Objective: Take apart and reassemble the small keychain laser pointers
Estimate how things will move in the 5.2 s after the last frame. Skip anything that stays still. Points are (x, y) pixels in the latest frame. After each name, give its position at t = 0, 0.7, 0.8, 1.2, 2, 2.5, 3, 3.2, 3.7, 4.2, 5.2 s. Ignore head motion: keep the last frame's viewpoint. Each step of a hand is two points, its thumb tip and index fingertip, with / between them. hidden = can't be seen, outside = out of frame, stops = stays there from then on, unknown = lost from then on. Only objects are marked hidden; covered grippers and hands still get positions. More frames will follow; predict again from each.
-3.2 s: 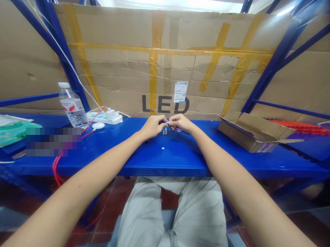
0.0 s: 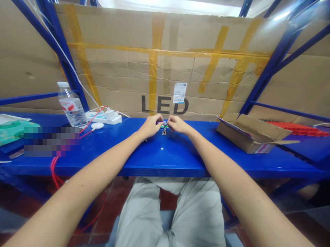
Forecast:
left hand: (163, 123)/(163, 123) (160, 122)/(163, 121) (160, 121)/(161, 119) (166, 122)/(163, 121) (150, 102)/(165, 109) (152, 103)/(166, 111) (151, 102)/(166, 111) (153, 104)/(166, 112) (148, 103)/(165, 111) (149, 103)/(165, 112) (164, 123)/(163, 122)

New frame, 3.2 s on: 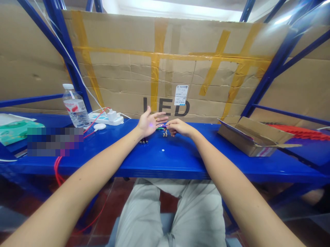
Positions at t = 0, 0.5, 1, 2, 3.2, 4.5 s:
left hand: (155, 106)/(168, 114) (150, 105)/(166, 113) (151, 105)/(166, 114) (165, 125)/(165, 124) (155, 124)/(159, 124) (146, 134)/(149, 130)
right hand: (167, 128)/(167, 130) (167, 128)/(167, 130) (167, 127)/(168, 130) (167, 126)/(167, 127) (170, 125)/(167, 126) (176, 123)/(168, 121)

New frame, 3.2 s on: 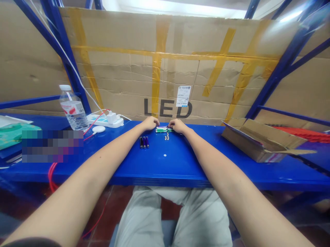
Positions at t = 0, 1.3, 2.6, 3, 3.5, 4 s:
purple keychain laser pointer: (147, 141) (147, 140) (155, 140) (155, 142) (157, 142) (165, 124)
left hand: (156, 126)/(160, 126) (147, 137)/(150, 133) (152, 134)/(153, 135) (151, 133)/(153, 133) (161, 145)/(158, 145) (166, 129)/(164, 128)
right hand: (172, 127)/(168, 128) (178, 126)/(170, 123) (158, 135)/(158, 139) (166, 132)/(162, 133) (167, 129)/(165, 130) (167, 126)/(168, 129)

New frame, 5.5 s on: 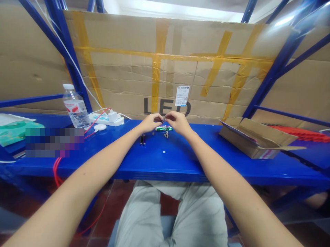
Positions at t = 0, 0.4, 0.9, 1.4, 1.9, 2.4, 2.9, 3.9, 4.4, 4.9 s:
left hand: (163, 124)/(163, 121) (163, 125)/(164, 122) (161, 123)/(163, 121) (160, 124)/(162, 122) (159, 126)/(161, 123) (159, 126)/(160, 124) (160, 129)/(161, 126) (157, 127)/(159, 124) (156, 127)/(159, 125) (160, 128)/(161, 126)
right hand: (168, 119)/(165, 118) (168, 120)/(164, 120) (173, 115)/(168, 114) (168, 132)/(165, 134) (165, 133)/(164, 136) (165, 122)/(165, 123) (164, 124)/(163, 126) (166, 136)/(165, 137) (164, 133)/(162, 133) (166, 123)/(164, 125)

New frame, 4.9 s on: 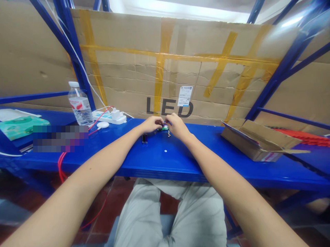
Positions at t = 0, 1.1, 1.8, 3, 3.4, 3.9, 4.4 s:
purple keychain laser pointer: (162, 123) (157, 119) (163, 122) (167, 124) (169, 124) stops
left hand: (162, 128)/(163, 125) (159, 122)/(157, 118) (162, 126)/(164, 124) (166, 123)/(165, 126) (167, 123)/(167, 125) stops
right hand: (168, 122)/(166, 125) (156, 132)/(154, 135) (170, 121)/(169, 121) (171, 125)/(172, 129) (170, 125)/(174, 129) (171, 126)/(175, 129) (175, 127)/(175, 128)

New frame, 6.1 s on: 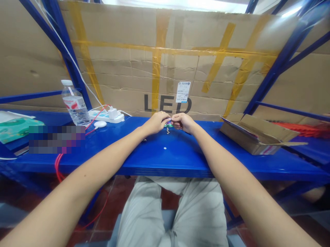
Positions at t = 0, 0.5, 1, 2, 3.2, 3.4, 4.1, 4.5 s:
purple keychain laser pointer: (169, 121) (163, 119) (165, 120) (167, 121) (165, 117) (164, 118) (164, 120) (163, 120)
left hand: (170, 120)/(172, 121) (164, 117)/(165, 120) (165, 119)/(166, 121) (165, 121)/(167, 124) (167, 110)/(165, 114) (153, 97)/(165, 105) (150, 96)/(166, 103) (149, 97)/(166, 105)
right hand: (171, 120)/(174, 122) (182, 130)/(180, 130) (171, 121)/(171, 121) (170, 121)/(171, 121) (164, 120)/(163, 122) (167, 120)/(165, 122) (166, 121)/(165, 123) (165, 121)/(165, 125)

